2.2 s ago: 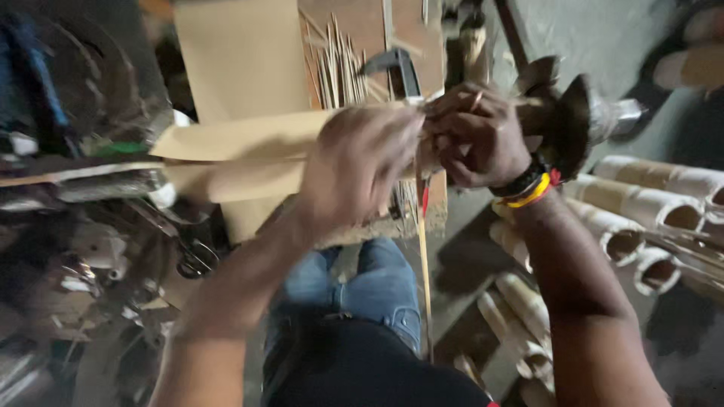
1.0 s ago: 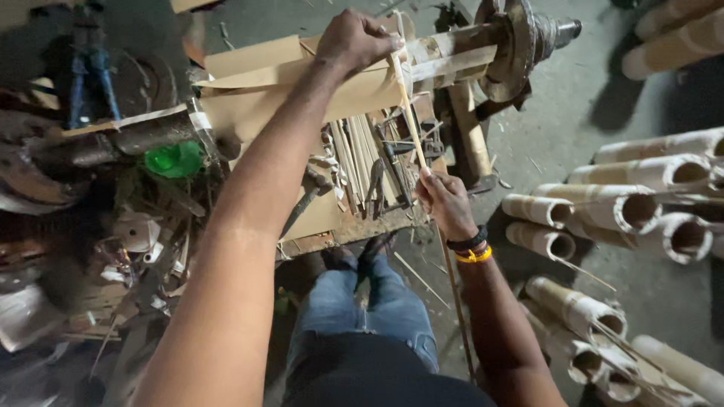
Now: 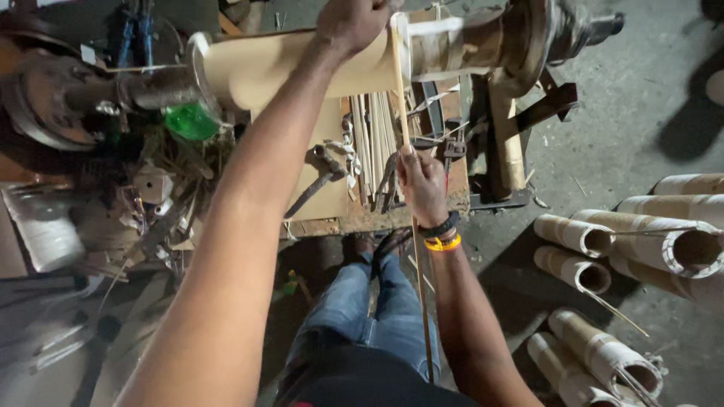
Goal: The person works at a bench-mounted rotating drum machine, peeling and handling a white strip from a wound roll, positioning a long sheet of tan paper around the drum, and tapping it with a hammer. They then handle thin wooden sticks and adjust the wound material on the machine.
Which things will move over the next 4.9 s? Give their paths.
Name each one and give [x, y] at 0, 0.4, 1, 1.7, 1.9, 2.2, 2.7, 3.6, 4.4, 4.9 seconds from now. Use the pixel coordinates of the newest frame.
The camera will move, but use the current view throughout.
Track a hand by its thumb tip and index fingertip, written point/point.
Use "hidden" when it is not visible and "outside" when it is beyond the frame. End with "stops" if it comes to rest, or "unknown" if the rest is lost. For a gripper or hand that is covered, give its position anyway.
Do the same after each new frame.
long narrow tan winding strip: [411, 181] [409, 177] [414, 179] [415, 192] [415, 191] [415, 190] [414, 190] [414, 196] [412, 194] [408, 197]
left hand: [401, 1]/[386, 12] [386, 28]/[383, 4] [362, 171]/[354, 143] [334, 228]/[324, 207] [333, 234]/[324, 212] [331, 233]/[322, 212] [331, 230]/[321, 210] [330, 209]/[317, 184] [329, 218]/[316, 193] [330, 218]/[318, 195]
right hand: [409, 152]/[404, 178] [408, 152]/[401, 176] [414, 177]/[410, 202] [418, 196]/[412, 217] [418, 196]/[413, 218] [417, 194]/[413, 219] [414, 192]/[410, 216] [416, 197]/[409, 219] [415, 202]/[409, 224] [411, 206]/[408, 228]

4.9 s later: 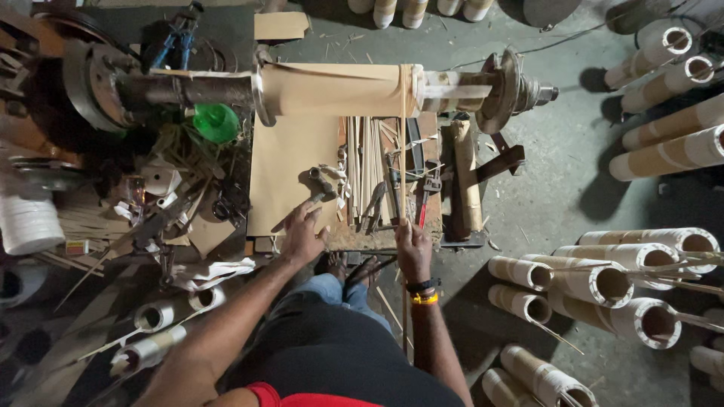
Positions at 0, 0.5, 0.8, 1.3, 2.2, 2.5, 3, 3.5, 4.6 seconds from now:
long narrow tan winding strip: [403, 213] [401, 212] [402, 209] [400, 204] [398, 202] [398, 200] [397, 200] [395, 203] [394, 196]

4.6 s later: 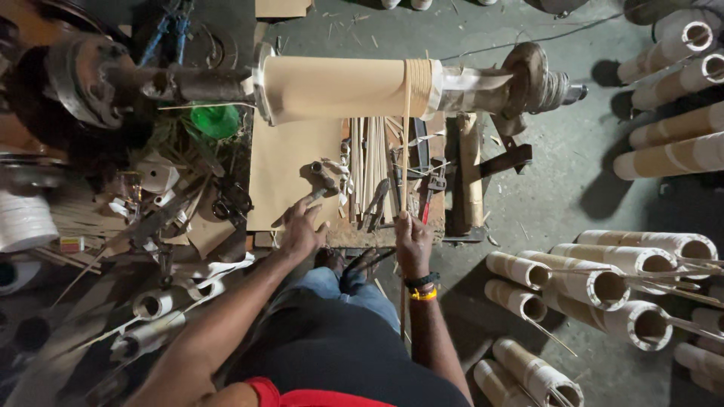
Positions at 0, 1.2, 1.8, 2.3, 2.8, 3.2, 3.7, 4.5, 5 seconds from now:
long narrow tan winding strip: [404, 208] [409, 224] [405, 223] [406, 208] [403, 203] stops
metal hammer: [318, 193] [318, 193] [318, 193] [318, 193] [318, 193] hidden hidden [316, 189] [334, 186]
white tape strip: hidden [471, 118] [471, 113] [466, 112] [426, 119] [421, 117] [423, 118] [410, 123] [410, 125]
left hand: [331, 223]/[322, 201] [345, 208]/[340, 187] [413, 175]/[419, 185] [389, 174]/[394, 181] [394, 140]/[396, 143] [410, 118]/[407, 118] [410, 122]/[406, 119] [393, 113]/[389, 121] [391, 113]/[388, 122]
right hand: [405, 214]/[400, 234] [411, 227]/[400, 246] [495, 124]/[485, 131] [499, 97]/[498, 96] [407, 141]/[424, 122] [394, 127]/[401, 121] [376, 142]/[386, 130] [308, 178]/[312, 198] [318, 176]/[330, 179]

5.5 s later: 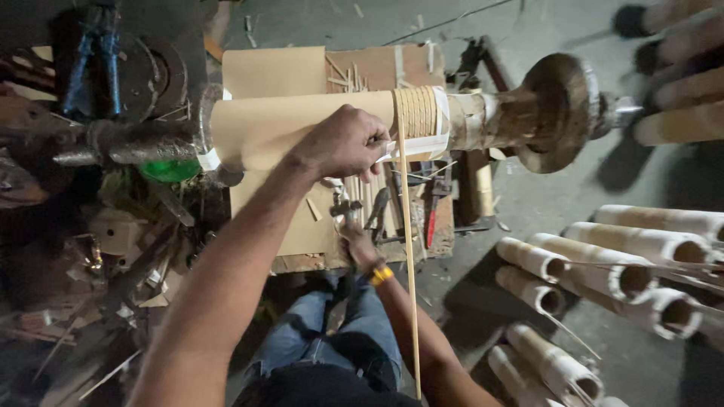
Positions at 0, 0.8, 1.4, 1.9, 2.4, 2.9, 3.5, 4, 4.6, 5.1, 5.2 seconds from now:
long narrow tan winding strip: [408, 243] [408, 243] [408, 243] [408, 243] [408, 243] [398, 253] [389, 240] [395, 241] [396, 231] [398, 223] [399, 224]
metal hammer: [348, 218] [456, 152] [474, 123] [482, 187] [394, 227] [404, 246] stops
white tape strip: [419, 146] [427, 142] [428, 141] [428, 140] [414, 143] [412, 144] [409, 139] [413, 140] [413, 127] [412, 110] [414, 106]
left hand: [384, 146]/[387, 154] [392, 137]/[391, 145] [401, 141]/[393, 149] [395, 136]/[395, 144] [382, 139]/[378, 147] [371, 139]/[367, 144] [378, 128]/[367, 131] [382, 122]/[372, 130] [391, 109]/[379, 115] [390, 91]/[384, 100] [391, 89]/[384, 99]
right hand: [344, 219]/[342, 225] [478, 166]/[476, 168] [480, 132]/[477, 131] [480, 198]/[482, 187] [389, 221]/[399, 222] [408, 242]/[392, 256] [392, 226]/[380, 241] [399, 228]/[389, 241] [397, 212]/[386, 229] [401, 199]/[390, 215] [402, 198]/[391, 212]

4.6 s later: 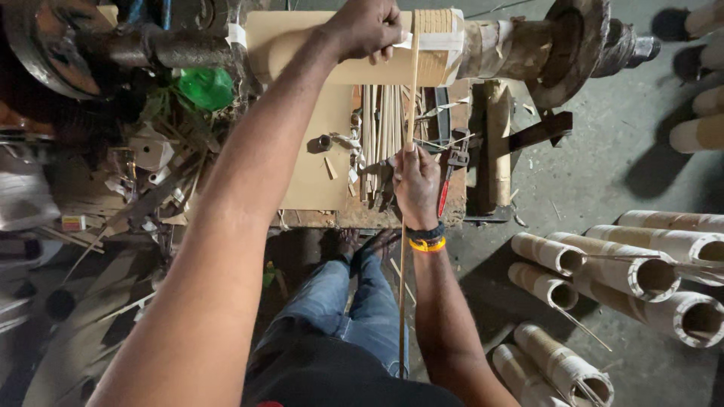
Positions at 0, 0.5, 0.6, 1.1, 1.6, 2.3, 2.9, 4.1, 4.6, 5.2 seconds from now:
long narrow tan winding strip: [408, 170] [411, 161] [412, 161] [408, 197] [408, 197] [411, 191] [410, 192] [411, 167] stops
metal hammer: [396, 164] [396, 164] [396, 164] [396, 164] [396, 164] [396, 164] [396, 164] [396, 164] [400, 169] [473, 134]
white tape strip: [432, 42] [433, 25] [434, 23] [429, 26] [426, 14] stops
white tape strip: hidden hidden hidden [506, 90] [427, 109] [430, 90] [424, 79] hidden [431, 67] [441, 70]
left hand: [413, 34]/[401, 41] [414, 15]/[408, 25] [415, 15]/[407, 26] [410, 5]/[390, 20] [387, 107]/[387, 106] [405, 95]/[402, 99] [395, 79]/[390, 79] unknown
right hand: [411, 144]/[398, 163] [415, 131]/[403, 147] [416, 129]/[404, 143] [535, 73]/[538, 77] [412, 146]/[423, 128] [435, 160]/[404, 164] [407, 158]/[398, 172] [430, 153]/[405, 154] [398, 175]/[408, 177] [478, 173]/[461, 182]

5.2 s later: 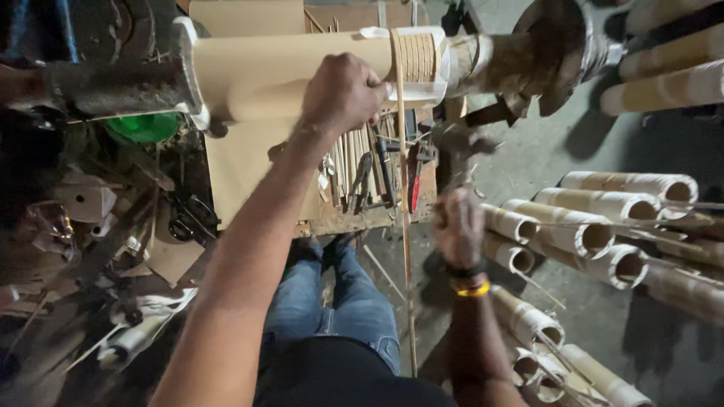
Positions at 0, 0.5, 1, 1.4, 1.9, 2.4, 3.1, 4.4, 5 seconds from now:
long narrow tan winding strip: [405, 203] [405, 203] [405, 203] [405, 203] [405, 203] [405, 203] [405, 203] [397, 228] [396, 209]
metal hammer: [462, 170] [502, 53] [469, 102] [453, 121] [444, 137] [446, 166] [381, 174] [393, 172] [393, 172]
white tape strip: [417, 92] [423, 88] [426, 88] [421, 87] [419, 89] [416, 89] [407, 89] [401, 73] [407, 53]
left hand: [389, 86]/[379, 94] [398, 77]/[385, 96] [402, 77]/[390, 78] [399, 86]/[385, 96] [392, 82]/[382, 94] [389, 84]/[381, 93] [375, 84]/[365, 100] [369, 71]/[358, 76] [375, 50]/[365, 56]
right hand: [460, 192]/[443, 199] [492, 98]/[498, 112] [459, 142]/[460, 134] [450, 151]/[454, 147] [432, 150]/[431, 148] [441, 167]/[432, 163] [381, 177]/[391, 179] [388, 202]/[378, 213] [389, 185]/[380, 199]

